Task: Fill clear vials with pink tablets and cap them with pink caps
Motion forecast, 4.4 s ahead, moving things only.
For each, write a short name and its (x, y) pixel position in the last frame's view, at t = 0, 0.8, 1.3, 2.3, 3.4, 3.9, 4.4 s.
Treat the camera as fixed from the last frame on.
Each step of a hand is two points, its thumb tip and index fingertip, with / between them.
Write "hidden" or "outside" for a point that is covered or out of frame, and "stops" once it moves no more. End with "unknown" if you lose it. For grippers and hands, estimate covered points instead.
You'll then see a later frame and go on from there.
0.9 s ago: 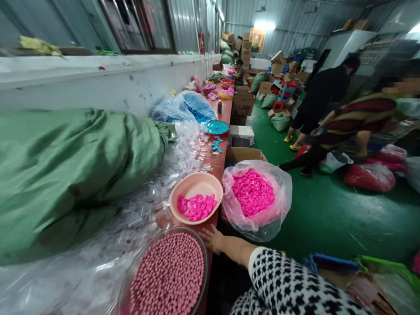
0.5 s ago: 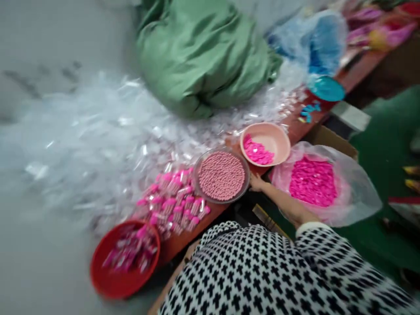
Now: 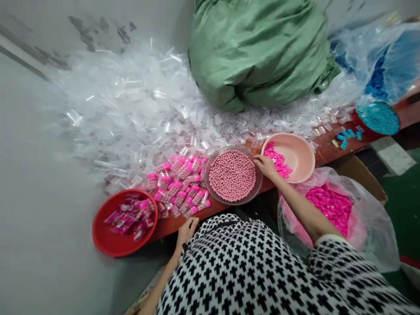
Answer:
clear plastic vial: hidden hidden (243, 139) (230, 149) (223, 168) stops
left hand: (202, 217)/(201, 220) (224, 189)/(224, 195) (226, 151)/(223, 149) (238, 155)/(225, 139) (220, 144)/(217, 142) (237, 136)/(224, 137) (222, 139)/(213, 140)
right hand: (255, 160)/(252, 158) (234, 132)/(232, 123) (247, 133)/(244, 124) (236, 146)/(233, 138) (242, 131)/(244, 126) (238, 131)/(237, 128) (237, 130)/(237, 127)

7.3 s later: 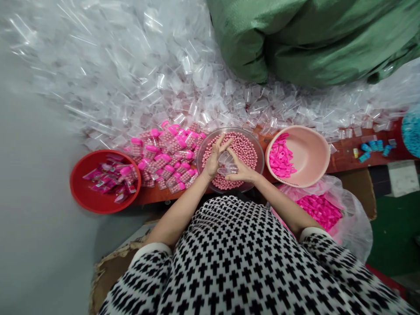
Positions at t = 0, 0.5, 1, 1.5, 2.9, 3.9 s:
clear plastic vial: (226, 163) (246, 159) hidden hidden (230, 167) (231, 169)
left hand: (215, 143)/(230, 139) (221, 148)/(219, 145) (223, 142)/(223, 150) (243, 160)/(240, 155) (232, 172)/(233, 164) (234, 178)/(229, 165)
right hand: (223, 181)/(222, 148) (245, 159)/(248, 151) (224, 160)/(224, 158) (225, 164)/(225, 162) (231, 170)/(232, 167) (231, 171)/(235, 165)

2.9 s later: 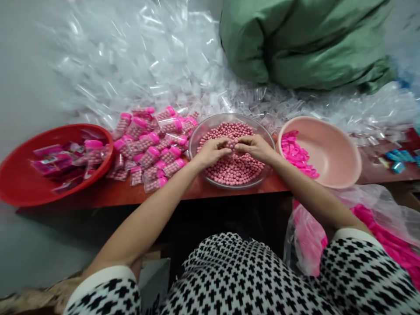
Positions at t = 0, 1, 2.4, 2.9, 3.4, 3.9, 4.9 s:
clear plastic vial: (232, 145) (234, 145) (240, 145) (236, 151) (234, 148) (233, 147) (226, 146)
pink flip-top cap: hidden hidden hidden (253, 131) (240, 137) (238, 134) (230, 138)
left hand: (234, 151)/(235, 145) (237, 152)/(231, 143) (245, 145)/(242, 141) (241, 153)/(242, 147) (236, 150)/(239, 145) (234, 149)/(238, 144) (230, 142)/(230, 143)
right hand: (233, 146)/(234, 150) (233, 147)/(238, 145) (286, 143)/(285, 141) (253, 142)/(250, 137) (241, 149)/(239, 144) (238, 146)/(238, 143) (231, 150)/(224, 131)

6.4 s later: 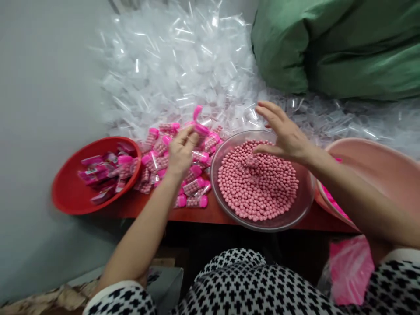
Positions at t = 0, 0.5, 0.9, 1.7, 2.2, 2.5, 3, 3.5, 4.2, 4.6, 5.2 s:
clear plastic vial: hidden (225, 151) (222, 150) (219, 152) (227, 155) (227, 153) (170, 124) (172, 128) stops
clear plastic vial: (250, 162) hidden hidden hidden hidden hidden (254, 163) (253, 161) (262, 173) (258, 171) (257, 167)
pink flip-top cap: hidden (227, 141) (224, 140) (219, 142) (225, 145) (227, 141) (177, 119) (180, 122) stops
right hand: (252, 147)/(250, 115) (229, 162)/(222, 135) (220, 162)/(218, 133) (220, 176)/(211, 137) (223, 162)/(224, 150) (226, 170)/(227, 134) (255, 167)/(253, 160) (259, 169)/(255, 154) (267, 180)/(264, 170) (263, 182)/(262, 175) (330, 156)/(324, 152)

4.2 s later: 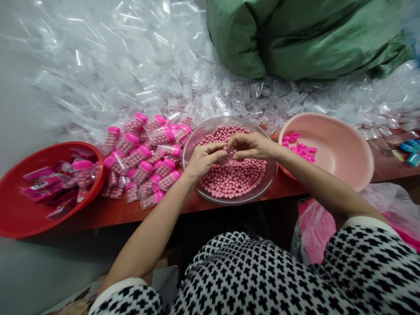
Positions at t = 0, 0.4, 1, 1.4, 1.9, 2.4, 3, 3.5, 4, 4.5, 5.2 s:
clear plastic vial: (229, 154) (229, 152) (229, 148) (225, 151) (208, 149) (209, 153) (218, 155) (220, 158) (204, 148) (207, 153) (211, 155)
pink flip-top cap: hidden hidden hidden (303, 123) (226, 134) (229, 152) (228, 149) (227, 153) (214, 136) (219, 141) (222, 144)
left hand: (231, 152)/(230, 146) (229, 154)/(228, 148) (226, 146)/(223, 142) (227, 149)/(226, 143) (217, 141)/(216, 140) (218, 146)/(222, 141) (225, 153)/(230, 146) (226, 156)/(233, 152) (212, 142)/(214, 136) (216, 145)/(219, 138) (216, 148)/(219, 141)
right hand: (233, 159)/(231, 151) (232, 162)/(230, 157) (290, 132)/(286, 130) (298, 130)/(298, 130) (225, 143)/(217, 132) (225, 152)/(230, 143) (224, 153)/(229, 152) (227, 157)/(232, 157) (221, 136)/(216, 126) (232, 133)/(226, 135) (218, 134)/(215, 146)

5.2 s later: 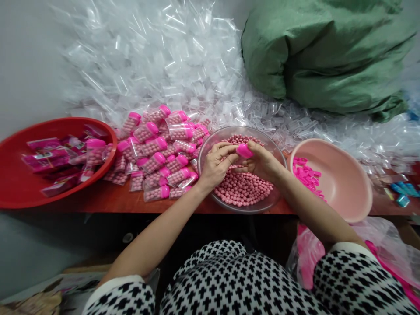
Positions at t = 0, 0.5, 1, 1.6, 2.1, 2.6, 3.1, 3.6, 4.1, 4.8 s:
clear plastic vial: (241, 160) (236, 158) (182, 119) (163, 118) stops
clear plastic vial: hidden hidden (235, 154) (234, 152) (248, 154) (250, 160) (257, 156) (250, 162) stops
pink flip-top cap: (165, 110) (165, 110) (187, 116) (169, 110) stops
left hand: (237, 155)/(240, 149) (234, 153)/(238, 148) (184, 117)/(184, 115) (223, 132)/(225, 126) (253, 155)/(250, 150) (258, 165)/(253, 158) (259, 159)/(254, 155) (260, 164)/(257, 156) (259, 167)/(258, 160) (257, 165)/(256, 158)
right hand: (246, 142)/(237, 152) (236, 135)/(230, 148) (285, 126)/(286, 126) (237, 155)/(237, 152) (259, 151)/(252, 145) (255, 165)/(252, 161) (272, 160)/(264, 154) (272, 163)/(268, 155) (256, 169)/(256, 164) (256, 168)/(252, 160)

